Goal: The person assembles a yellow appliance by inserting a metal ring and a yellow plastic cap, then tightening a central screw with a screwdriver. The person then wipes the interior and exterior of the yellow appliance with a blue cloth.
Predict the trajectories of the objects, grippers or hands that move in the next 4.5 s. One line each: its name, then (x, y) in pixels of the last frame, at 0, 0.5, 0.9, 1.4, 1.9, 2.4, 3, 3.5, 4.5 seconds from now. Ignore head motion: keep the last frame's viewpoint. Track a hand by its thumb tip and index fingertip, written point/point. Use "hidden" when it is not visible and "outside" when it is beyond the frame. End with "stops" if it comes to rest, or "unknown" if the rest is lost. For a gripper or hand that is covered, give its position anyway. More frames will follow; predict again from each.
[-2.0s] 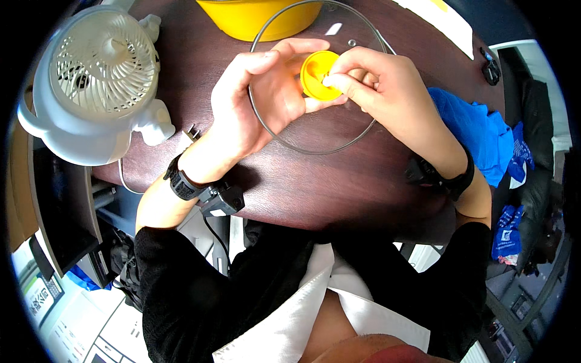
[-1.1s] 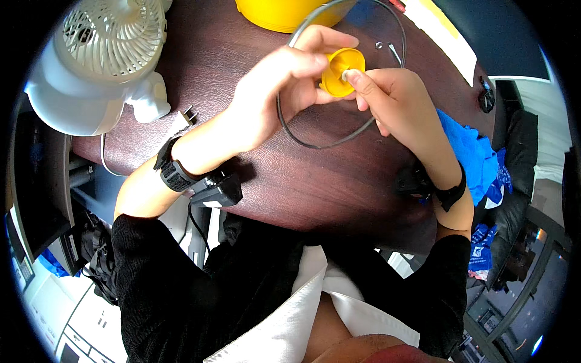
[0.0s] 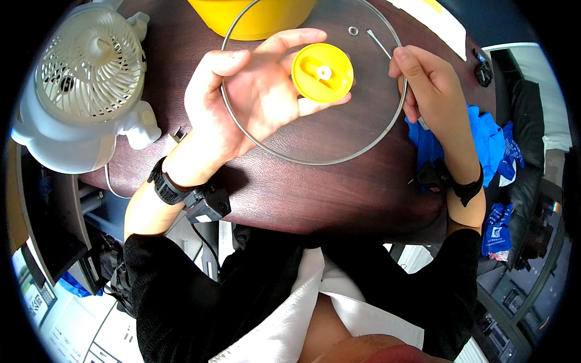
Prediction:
small metal screw: (410, 181) (410, 181) (410, 181) (410, 181) (410, 181) (410, 181) (408, 180) (401, 191) hidden
right hand: (399, 52)/(391, 75) (397, 53)/(388, 76) (395, 52)/(387, 77) (396, 54)/(386, 77) (400, 54)/(388, 77) (419, 170)/(416, 161) (412, 181)/(412, 176) (413, 182)/(405, 177) (401, 193)/(415, 196)

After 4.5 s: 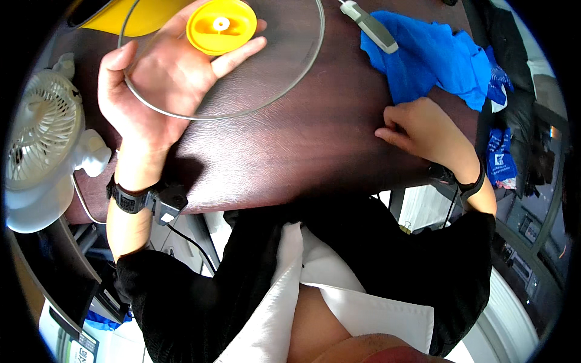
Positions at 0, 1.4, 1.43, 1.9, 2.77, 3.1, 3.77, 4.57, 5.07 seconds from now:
glass lid with yellow knob: (221, 29) (213, 39) (213, 38) (216, 39) (217, 40) (218, 41) stops
left hand: (133, 29)/outside (138, 41)/outside (138, 40)/outside (148, 36)/(228, 3) (145, 35)/(231, 2) (142, 36)/(236, 2) (149, 33)/(232, 3) stops
right hand: (381, 132)/(397, 131) (240, 25)/(250, 20) (240, 25)/(250, 19) (239, 23)/(248, 20) (242, 28)/(242, 19) (242, 29)/(246, 19) (245, 33)/(254, 23) (243, 32)/(243, 17) (251, 31)/(244, 19)

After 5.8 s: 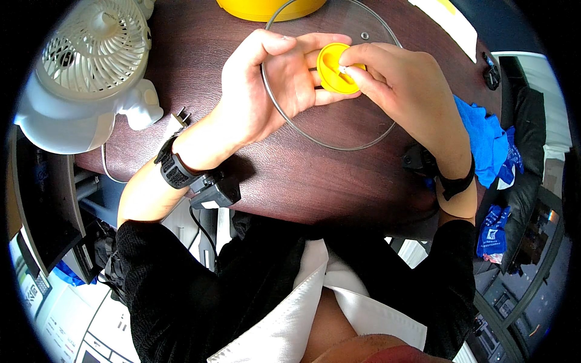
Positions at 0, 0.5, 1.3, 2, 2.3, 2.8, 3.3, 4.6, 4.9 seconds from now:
glass lid with yellow knob: (336, 70) (335, 70) (334, 69) (335, 69) (335, 71) (335, 71) (332, 70) (337, 68) (331, 56)
small metal screw: (344, 70) (341, 70) (341, 67) (346, 66) (342, 68) (342, 69) hidden hidden (338, 54)
left hand: (284, 26)/(353, 41) (285, 27)/(353, 43) (283, 26)/(353, 39) (282, 25)/(354, 40) (284, 27)/(354, 42) (284, 27)/(354, 42) (291, 32)/(349, 43) (295, 35)/(357, 38) (273, 26)/(343, 25)
right hand: (354, 69)/(354, 60) (350, 70)/(352, 57) (353, 67)/(354, 56) (356, 71)/(357, 57) (354, 72)/(353, 59) (355, 72)/(355, 62) (347, 74)/(347, 58) (354, 69)/(356, 59) (425, 70)/(435, 74)

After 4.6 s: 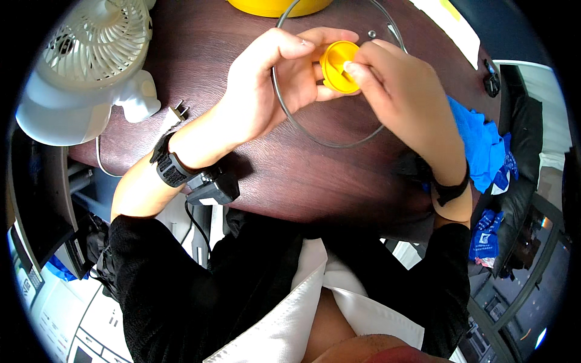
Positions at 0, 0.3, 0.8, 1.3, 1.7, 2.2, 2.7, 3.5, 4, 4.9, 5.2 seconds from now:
glass lid with yellow knob: (341, 68) (336, 56) (338, 53) (337, 52) (334, 47) (334, 43) (329, 37) (333, 48) (334, 49) (338, 43) (338, 44)
small metal screw: hidden (343, 54) (344, 52) (344, 52) (340, 48) (339, 43) (333, 38) (340, 49) (341, 51) (341, 44) (342, 46)
gray-handled screwdriver: (399, 40) (399, 40) (421, 79) (478, 109) (431, 113) (430, 114) (407, 119) (434, 120) (432, 115) (426, 123) (425, 124)
left hand: (301, 32)/(363, 39) (281, 22)/(348, 25) (283, 28)/(347, 21) (292, 37)/(349, 20) (294, 44)/(345, 16) (309, 71)/(347, 13) (308, 73)/(342, 5) (294, 38)/(342, 16) (295, 46)/(345, 17) (300, 86)/(346, 10) (307, 77)/(347, 14)
right hand: (357, 70)/(359, 60) (427, 75)/(437, 78) (425, 102)/(435, 95) (477, 134)/(483, 119) (439, 136)/(447, 122) (444, 128)/(438, 144) (443, 121)/(424, 160) (442, 142)/(446, 135) (445, 136)/(450, 130) (437, 142)/(446, 151) (435, 142)/(444, 158)

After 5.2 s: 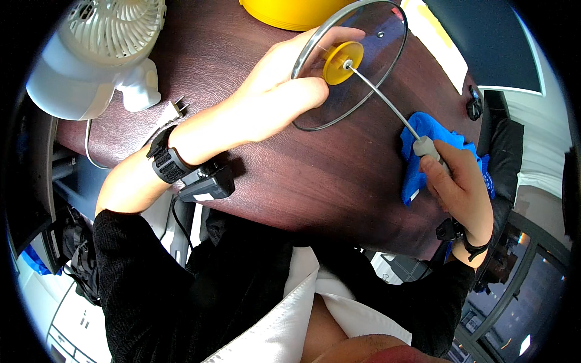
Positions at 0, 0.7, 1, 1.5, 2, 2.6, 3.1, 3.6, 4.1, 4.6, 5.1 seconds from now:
glass lid with yellow knob: (346, 64) (335, 55) (336, 59) (338, 60) (340, 63) (338, 63) (333, 49) (336, 56) (336, 56) (336, 57) (332, 55)
small metal screw: (349, 65) (339, 57) (339, 60) (343, 62) (345, 64) (341, 65) (339, 51) (341, 58) (341, 59) (342, 61) (334, 57)
gray-handled screwdriver: (418, 140) (401, 133) (416, 133) (417, 129) (419, 131) (398, 143) (422, 125) (420, 108) (404, 98) (404, 96) (395, 89)
left hand: (314, 89)/(357, 38) (311, 80)/(345, 30) (313, 77)/(345, 31) (314, 79)/(346, 33) (312, 79)/(350, 35) (306, 90)/(346, 34) (301, 65)/(339, 20) (306, 73)/(342, 29) (312, 67)/(346, 28) (308, 80)/(345, 30) (304, 88)/(342, 28)
right hand: (421, 158)/(427, 174) (417, 142)/(405, 174) (420, 151)/(422, 155) (420, 147)/(423, 146) (421, 150)/(426, 148) (406, 153)/(404, 187) (419, 144)/(422, 135) (419, 110)/(409, 118) (394, 97)/(399, 100) (395, 96)/(402, 97) (385, 93)/(399, 95)

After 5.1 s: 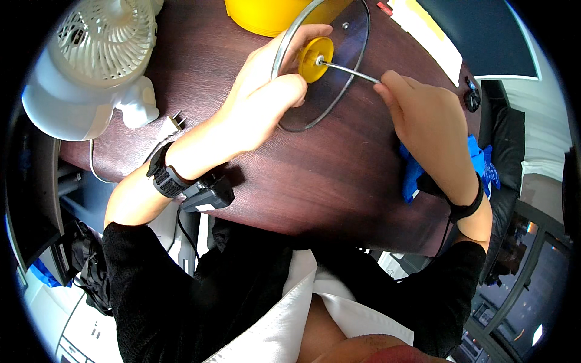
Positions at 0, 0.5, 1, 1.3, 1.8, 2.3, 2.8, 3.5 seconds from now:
glass lid with yellow knob: (319, 60) (322, 56) (317, 57) (320, 58) (319, 60) (315, 53) (315, 47) (323, 61)
small metal screw: (321, 61) (322, 56) (323, 57) (324, 59) (323, 62) (317, 54) (321, 49) (331, 62)
gray-handled screwdriver: (387, 87) (367, 118) (389, 93) (389, 94) (391, 93) (363, 113) (391, 95) (396, 97)
left hand: (293, 95)/(328, 30) (294, 98)/(331, 25) (290, 76)/(322, 26) (287, 76)/(323, 25) (292, 84)/(327, 30) (291, 93)/(324, 24) (285, 71)/(322, 20) (281, 74)/(326, 22)
right hand: (377, 93)/(391, 94) (359, 101)/(360, 128) (379, 93)/(391, 99) (378, 95)/(390, 99) (378, 94)/(395, 100) (354, 96)/(355, 124) (379, 94)/(386, 104) (386, 98)/(398, 104)

